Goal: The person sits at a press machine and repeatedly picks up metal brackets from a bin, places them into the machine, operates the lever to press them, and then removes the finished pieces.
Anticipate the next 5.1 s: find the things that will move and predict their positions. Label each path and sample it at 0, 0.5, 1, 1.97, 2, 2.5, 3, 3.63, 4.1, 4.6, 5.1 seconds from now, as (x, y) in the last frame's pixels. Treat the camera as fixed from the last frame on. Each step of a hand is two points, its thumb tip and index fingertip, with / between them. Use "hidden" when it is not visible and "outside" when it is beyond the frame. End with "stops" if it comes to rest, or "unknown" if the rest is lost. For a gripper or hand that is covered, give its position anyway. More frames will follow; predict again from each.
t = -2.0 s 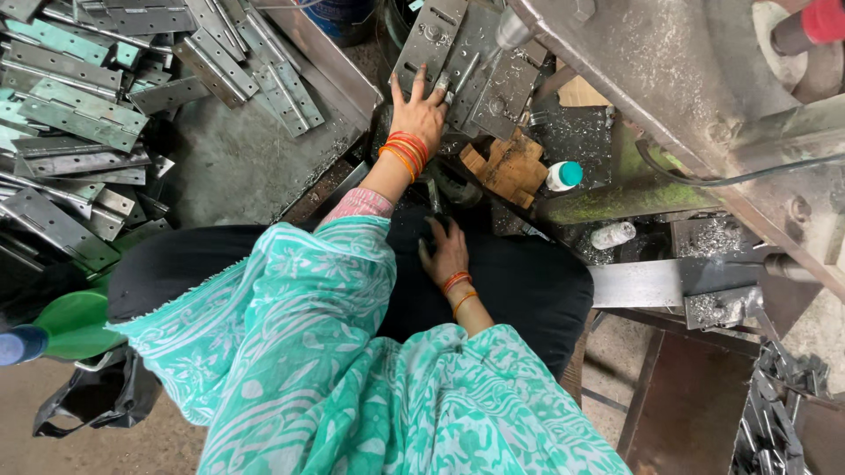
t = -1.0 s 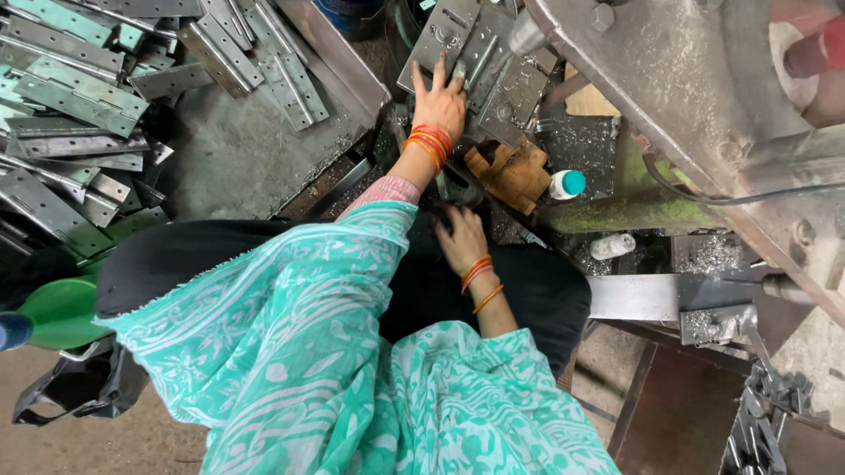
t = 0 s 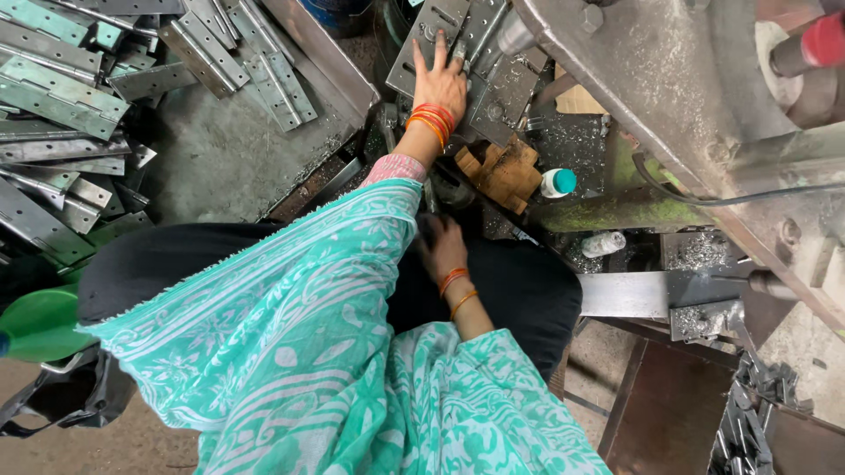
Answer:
bent metal lever with black grip: (430, 198) (430, 183) (427, 176) (431, 177) (433, 175) (434, 178) (428, 190) (431, 190) (436, 171) (434, 194) (424, 204)
steel hinge: (283, 91) (283, 91) (285, 90) (447, 105) (448, 102) (469, 72) stops
left hand: (463, 86)/(457, 77) (376, 91)/(364, 68) (293, 109)/(243, 99) (418, 117)/(406, 96) (420, 116)/(405, 96) (439, 135)/(437, 121) (429, 128)/(438, 112) (441, 129)/(442, 116) (441, 133)/(444, 114) (451, 116)/(448, 105) (449, 111)/(445, 103)
right hand: (417, 235)/(426, 213) (425, 219)/(433, 205) (427, 207)/(440, 197) (424, 206)/(439, 195) (425, 206)/(440, 195) (428, 204)/(442, 191) (422, 225)/(433, 212) (418, 225)/(429, 213) (429, 197)/(443, 190) (421, 221)/(432, 209) (408, 238)/(417, 226)

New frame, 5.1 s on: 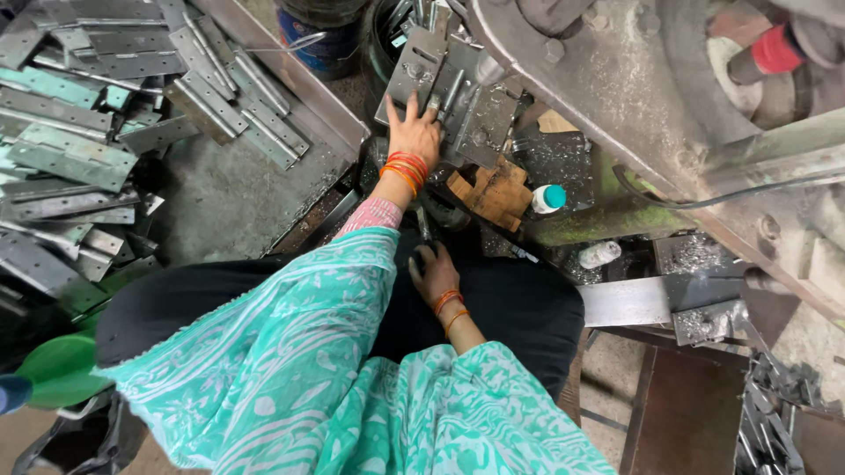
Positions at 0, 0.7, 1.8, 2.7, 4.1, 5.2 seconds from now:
bent metal lever with black grip: (422, 222) (427, 215) (420, 205) (433, 191) (436, 214) (425, 226)
steel hinge: (453, 92) (468, 74) (458, 69) (442, 98) (452, 115) (458, 104)
left hand: (437, 132)/(433, 125) (448, 114)/(448, 110) (436, 114)/(433, 108) (409, 145)/(408, 135) (417, 168)/(422, 145) (433, 137)/(429, 131)
right hand: (409, 256)/(417, 244) (412, 252)/(419, 240) (416, 240)/(419, 228) (412, 224)/(423, 214) (439, 184)/(441, 147) (415, 270)/(423, 245)

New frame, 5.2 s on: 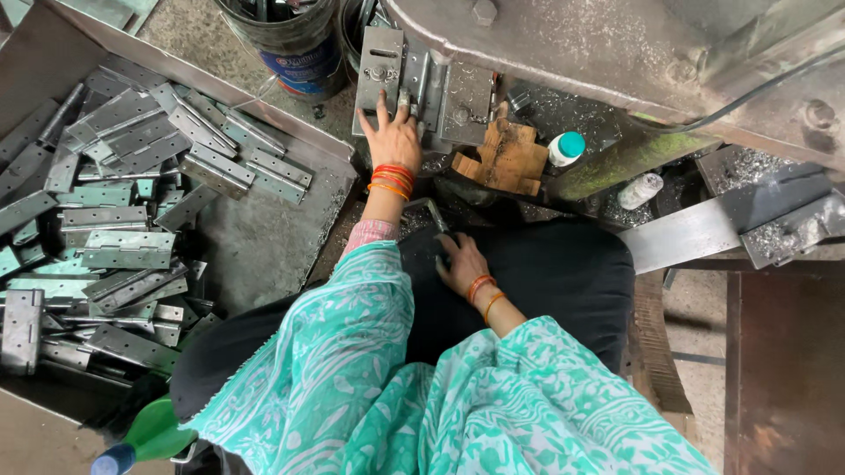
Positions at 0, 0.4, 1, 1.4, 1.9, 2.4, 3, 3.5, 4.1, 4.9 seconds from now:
bent metal lever with black grip: (434, 215) (429, 189) (430, 188) (435, 218) (415, 198) (401, 197) (406, 193) (405, 180) (425, 178) (426, 186)
steel hinge: (422, 87) (424, 69) (419, 60) (422, 71) (404, 55) (404, 55) (404, 55) (404, 55) (404, 55) hidden
steel hinge: (279, 177) (279, 177) (279, 177) (279, 177) (279, 177) (257, 186) (263, 201) (269, 193) (374, 120) (416, 96)
left hand: (415, 127)/(411, 121) (417, 111)/(415, 104) (414, 108)/(411, 99) (422, 97)/(415, 92) (316, 152)/(299, 134) (283, 202)/(273, 192) (277, 222)/(243, 206) (261, 197)/(223, 191) (359, 150)/(328, 124) (399, 151)/(402, 141)
right hand: (439, 260)/(440, 234) (434, 237)/(440, 211) (434, 235)/(440, 209) (437, 256)/(439, 238) (429, 230)/(433, 206) (421, 228)/(425, 209) (417, 223)/(420, 203) (412, 218)/(414, 197) (422, 222)/(429, 197) (427, 226)/(435, 200)

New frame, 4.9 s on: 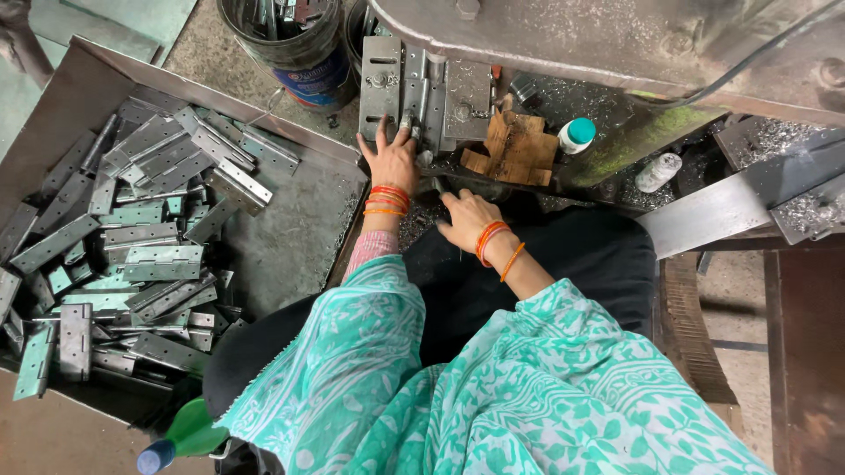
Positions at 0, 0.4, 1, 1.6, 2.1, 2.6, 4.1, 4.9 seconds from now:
bent metal lever with black grip: (437, 185) (446, 206) (444, 209) (438, 195) (445, 197) (450, 211) (447, 194) (443, 186)
steel hinge: (422, 100) (424, 93) (418, 82) (421, 79) (425, 74) (424, 73) (441, 131) (422, 102)
left hand: (411, 154)/(413, 145) (419, 147)/(415, 138) (412, 127)/(411, 121) (418, 115)/(419, 106) (419, 119)/(418, 112) (417, 104)/(416, 99) (405, 135)/(406, 121) (412, 150)/(417, 141)
right hand: (441, 223)/(447, 198) (448, 253)/(453, 229) (444, 250)/(445, 226) (440, 234)/(447, 214) (448, 240)/(453, 219) (448, 254)/(454, 243) (477, 134)/(478, 132) (451, 216)/(453, 189)

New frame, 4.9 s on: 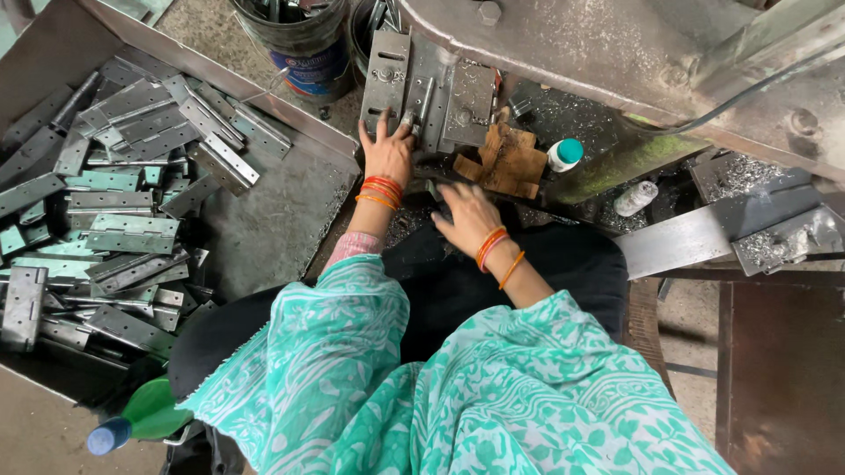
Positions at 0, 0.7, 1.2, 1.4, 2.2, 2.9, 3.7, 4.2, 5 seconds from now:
bent metal lever with black grip: (433, 189) (429, 191) (433, 211) (429, 205) (426, 194) (429, 214) (407, 189) (413, 195) (422, 184)
steel hinge: (425, 104) (422, 94) (427, 84) (424, 80) (423, 72) (419, 56) stops
steel hinge: (227, 164) (227, 164) (227, 164) (227, 164) (227, 164) (227, 164) (218, 169) (255, 179) (422, 123)
left hand: (406, 150)/(412, 142) (412, 136)/(409, 128) (417, 125)/(412, 120) (415, 126)/(413, 118) (418, 118)/(415, 111) (410, 112)/(402, 104) (224, 185)/(182, 189) (261, 181)/(226, 192) (395, 160)/(374, 147)
right hand: (438, 219)/(443, 193) (432, 227)/(440, 206) (430, 256)/(435, 235) (429, 244)/(437, 218) (428, 230)/(436, 210) (428, 251)/(434, 231) (424, 215)/(428, 200) (422, 220)/(427, 205) (426, 213)/(432, 193)

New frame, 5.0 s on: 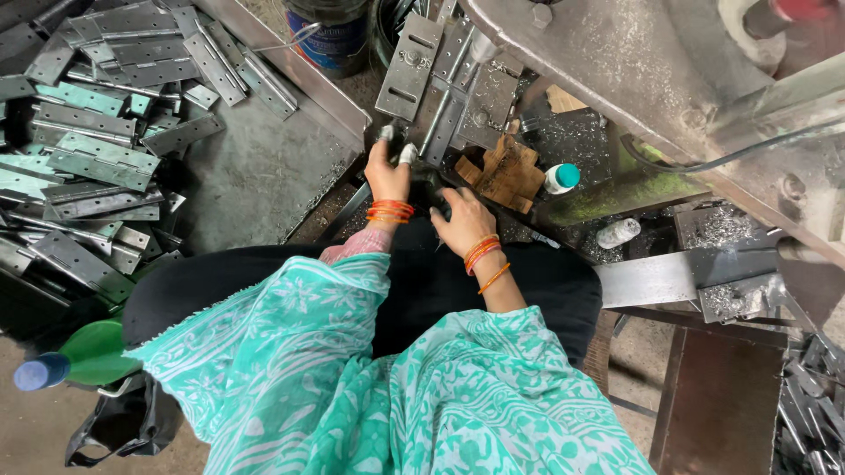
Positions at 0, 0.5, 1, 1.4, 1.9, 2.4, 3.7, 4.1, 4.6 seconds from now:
bent metal lever with black grip: (433, 181) (435, 184) (432, 206) (426, 217) (428, 190) (431, 209) (429, 193) (428, 190) (428, 202)
steel hinge: (441, 121) (445, 100) (450, 96) (447, 88) (455, 79) (461, 73) (436, 117) (433, 132) (463, 125)
left hand: (409, 151)/(391, 133) (426, 140)/(427, 134) (431, 133)/(432, 126) (433, 125)/(431, 118) (444, 114)/(445, 108) (450, 117)/(445, 109) (424, 165)/(418, 157) (417, 152)/(420, 141) (420, 118)/(417, 94)
right hand: (431, 211)/(441, 192) (430, 216)/(446, 191) (424, 240)/(435, 217) (415, 247)/(427, 231) (432, 222)/(445, 209) (423, 244)/(431, 230) (421, 223)/(435, 212) (435, 210)/(445, 194) (490, 149)/(498, 148)

